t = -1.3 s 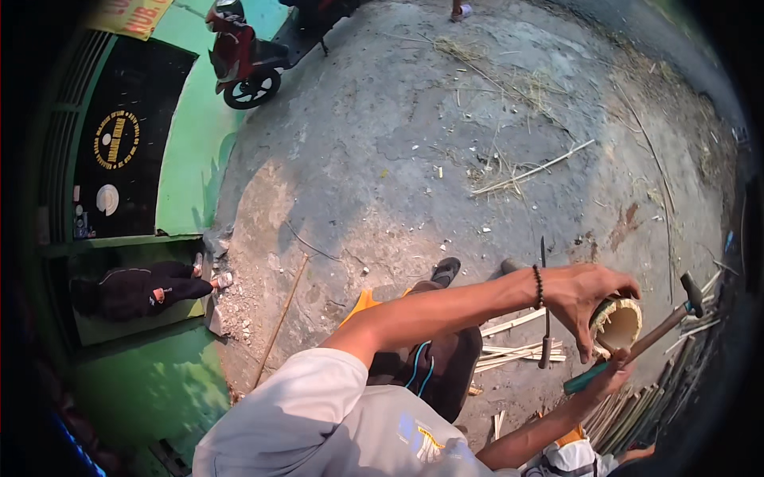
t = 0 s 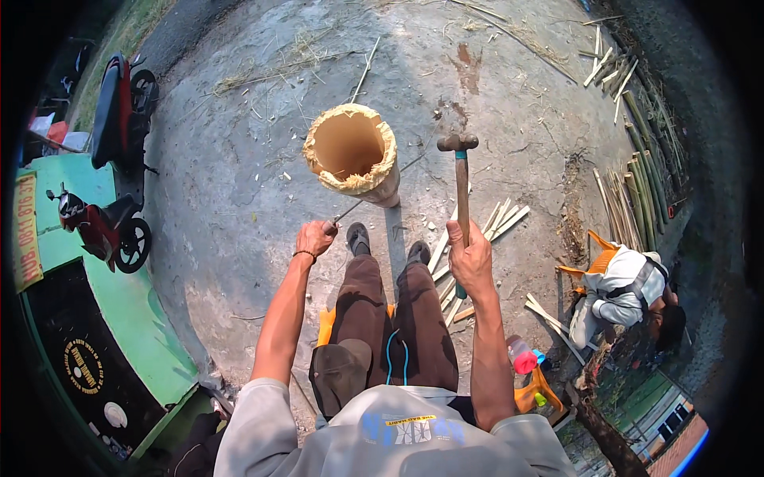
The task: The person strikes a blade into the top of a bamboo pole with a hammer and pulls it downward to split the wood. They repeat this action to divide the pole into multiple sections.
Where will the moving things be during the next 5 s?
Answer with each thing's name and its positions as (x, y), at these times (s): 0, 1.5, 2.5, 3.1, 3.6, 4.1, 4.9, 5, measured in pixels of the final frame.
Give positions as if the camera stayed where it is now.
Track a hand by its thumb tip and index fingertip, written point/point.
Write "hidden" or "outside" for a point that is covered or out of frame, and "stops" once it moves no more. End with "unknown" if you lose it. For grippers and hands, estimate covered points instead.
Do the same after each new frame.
thick bamboo pole: (362, 162) (371, 141) (406, 150) (383, 109) (400, 131) (392, 185) (377, 189) (376, 183)
machete with brown handle: (356, 205) (350, 189) (360, 204) (358, 164) (360, 191) (353, 167) (349, 176) (349, 180)
hammer with teal grip: (462, 203) (460, 164) (467, 270) (401, 301) (456, 251) (451, 222) (442, 207) (443, 219)
left hand: (336, 223)/(328, 228) (317, 201)/(311, 202) (337, 218)/(328, 221) (338, 187)/(333, 186) (341, 212)/(337, 207) (332, 182)/(319, 177) (317, 184)/(295, 186) (318, 186)/(296, 187)
right hand: (450, 219)/(451, 232) (431, 193)/(437, 194) (453, 279)/(461, 266) (395, 301)/(395, 298) (450, 247)/(447, 252) (442, 223)/(444, 220) (438, 208)/(447, 197) (438, 219)/(453, 205)

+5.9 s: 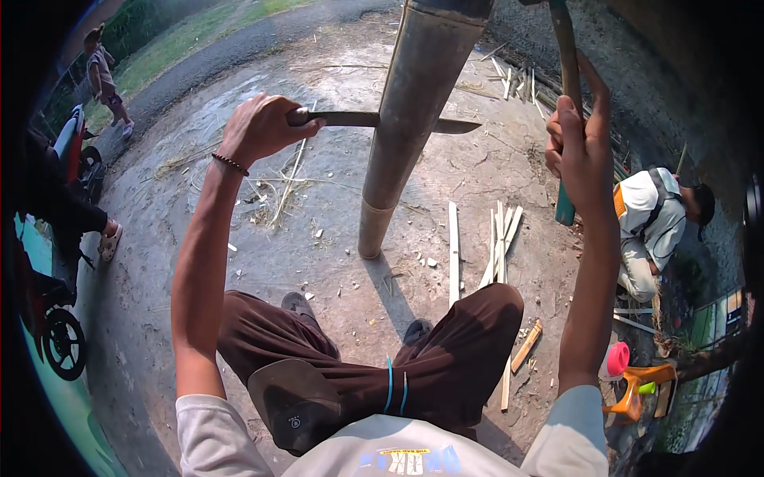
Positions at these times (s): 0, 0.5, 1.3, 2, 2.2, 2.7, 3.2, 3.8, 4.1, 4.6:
thick bamboo pole: (406, 119) (394, 124) (377, 146) (364, 151) (366, 152) (360, 134) (359, 131) (360, 49) (387, 58) (369, 101)
machete with brown handle: (364, 119) (354, 121) (346, 116) (329, 114) (331, 114) (326, 123) (324, 115) (344, 141) (431, 150) (420, 134)
hammer with teal grip: (571, 95) (594, 94) (519, 138) (523, 132) (462, 146) (450, 164) (496, 122) outside outside (528, 2)
left hand: (321, 122)/(287, 128) (311, 124)/(276, 130) (303, 122)/(266, 128) (286, 122)/(252, 129) (288, 121)/(255, 127) (289, 126)/(254, 129) (290, 122)/(254, 125) (363, 141)/(341, 154) (372, 79)/(342, 43) outside
right hand: (566, 96)/(572, 65) (588, 95)/(597, 64) (510, 133)/(502, 118) (507, 98)/(508, 91) (468, 133)/(474, 114) (454, 148)/(457, 126) (488, 119)/(495, 97) outside outside outside

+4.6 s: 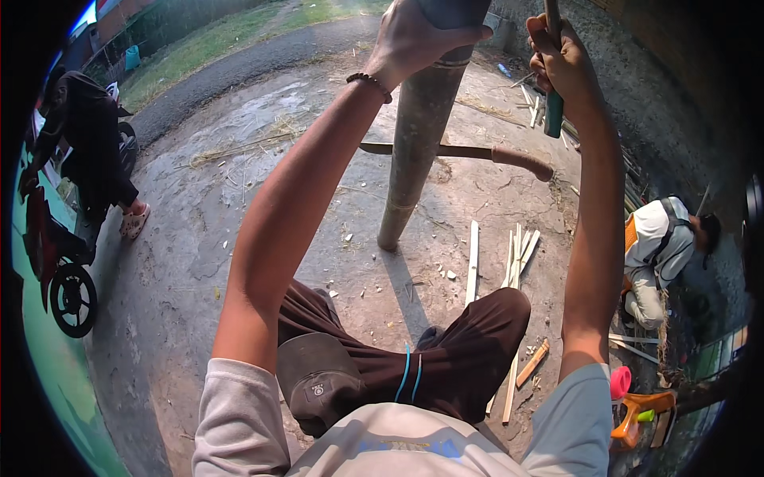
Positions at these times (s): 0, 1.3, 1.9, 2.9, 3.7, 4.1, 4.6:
thick bamboo pole: (421, 119) (442, 153) (434, 145) (432, 139) (416, 137) (415, 139) (425, 125)
machete with brown handle: (460, 151) (482, 147) (471, 138) (462, 145) (447, 141) (444, 149) (449, 148)
hammer with teal grip: (554, 48) (503, 167) (543, 126) (508, 147) (522, 138) (511, 147) (562, 134)
left hand: (491, 33)/outside (520, 26)/outside (523, 20)/outside (480, 4)/outside outside (476, 3)/outside (462, 2)/outside
right hand: (527, 25)/(531, 33) (497, 156)/(501, 170) (528, 121)/(525, 143) (501, 130)/(496, 150) (492, 112)/(491, 135) (500, 117)/(494, 140) (557, 119)/(544, 144)

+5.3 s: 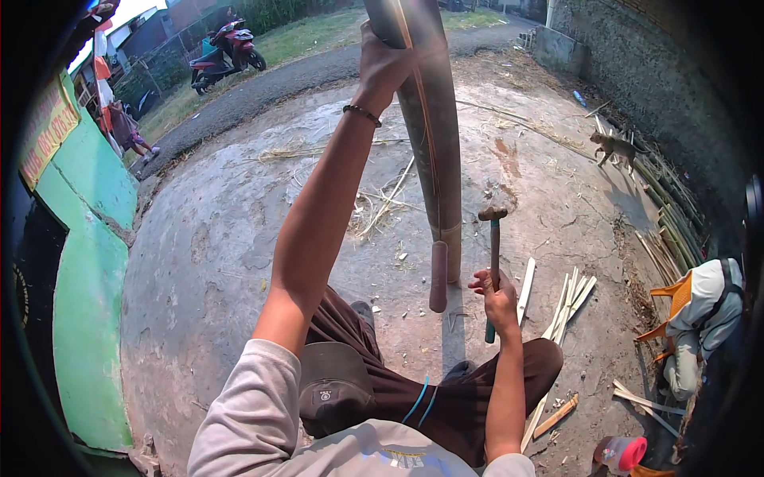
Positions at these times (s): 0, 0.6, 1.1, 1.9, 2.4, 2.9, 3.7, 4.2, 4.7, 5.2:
thick bamboo pole: (432, 125) (462, 165) (494, 199) (494, 200) (514, 192) (487, 169) (478, 198) (477, 167) (487, 170) (484, 140)
machete with brown handle: (438, 262) (428, 184) (461, 204) (520, 209) (420, 194) (388, 203) (446, 203) (433, 204) (446, 194) (456, 212)
hammer with teal grip: (494, 265) (485, 281) (619, 215) (631, 205) (554, 261) (594, 225) (590, 200) (622, 169) (564, 211) (549, 246)
left hand: (436, 42)/(405, 24) (503, 26)/(485, 22) (593, 54)/(544, 58) (589, 46)/(523, 25) (592, 67)/(521, 27) (555, 47)/(480, 11) (545, 28)/(491, 12) (536, 33)/(477, 17) (541, 31)/(484, 17) (513, 39)/(468, 19)
right hand: (486, 268)/(482, 275) (483, 284)/(485, 283) (600, 238)/(595, 228) (602, 212)/(592, 225) (553, 253)/(549, 268) (584, 235)/(577, 233) (585, 191)/(571, 210) (593, 183)/(575, 203) (570, 208)/(557, 229) (546, 240)/(534, 254)

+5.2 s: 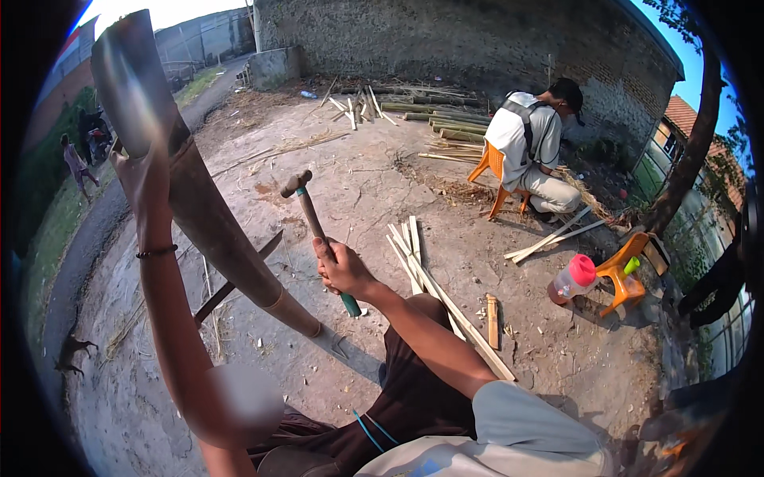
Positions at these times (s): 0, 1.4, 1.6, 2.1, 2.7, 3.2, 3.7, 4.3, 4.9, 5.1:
thick bamboo pole: (203, 215) (248, 192) (224, 205) (203, 224) (207, 249) (212, 247) (225, 238) (212, 230) (170, 231) (201, 221)
machete with brown handle: (229, 287) (296, 254) (283, 256) (250, 247) (235, 248) (234, 244) (242, 244) (252, 244) (233, 243) (246, 241)
hammer with teal grip: (322, 241) (360, 268) (368, 270) (365, 247) (285, 158) (300, 162) (318, 167) (317, 197) (326, 370) (342, 324)
left hand: (171, 115)/(140, 121) (254, 79)/(231, 62) (218, 81)/(196, 70) (176, 92)/(138, 101) (178, 78)/(143, 98) (185, 78)/(143, 101) (204, 71)/(155, 91) (173, 93)/(134, 104) (132, 144)/(114, 123) (152, 97)/(126, 110)
right hand: (314, 239)/(318, 256) (351, 265)/(354, 277) (359, 260)/(358, 269) (357, 255)/(352, 241) (280, 190)/(273, 183) (288, 196)/(292, 202) (308, 192)/(312, 202) (307, 225)/(305, 230) (341, 368)/(344, 362) (340, 331)/(345, 328)

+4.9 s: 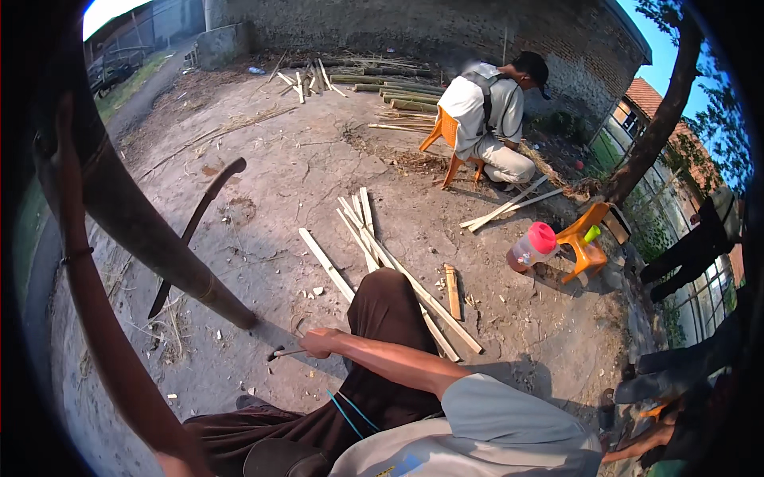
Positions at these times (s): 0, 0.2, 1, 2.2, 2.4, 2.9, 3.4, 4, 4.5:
thick bamboo pole: (129, 217) (158, 203) (130, 193) (97, 209) (91, 228) (102, 213) (132, 224) (138, 261) (155, 278)
machete with brown handle: (195, 224) (205, 221) (186, 231) (163, 252) (143, 259) (142, 266) (169, 245) (165, 263) (177, 258)
hammer with teal grip: (298, 351) (311, 302) (293, 281) (320, 363) (327, 362) (320, 349) (324, 254) (246, 222) (247, 255)
left hand: (90, 127)/(72, 107) (106, 72)/(82, 90) (98, 87)/(62, 115) unknown
right hand: (314, 348)/(316, 341) (310, 310)/(315, 306) (295, 284)/(307, 282) (327, 359)/(320, 354) (337, 360)/(327, 354) (326, 350)/(317, 343) (320, 267)/(318, 247) (245, 224)/(249, 227) (256, 263)/(267, 263)

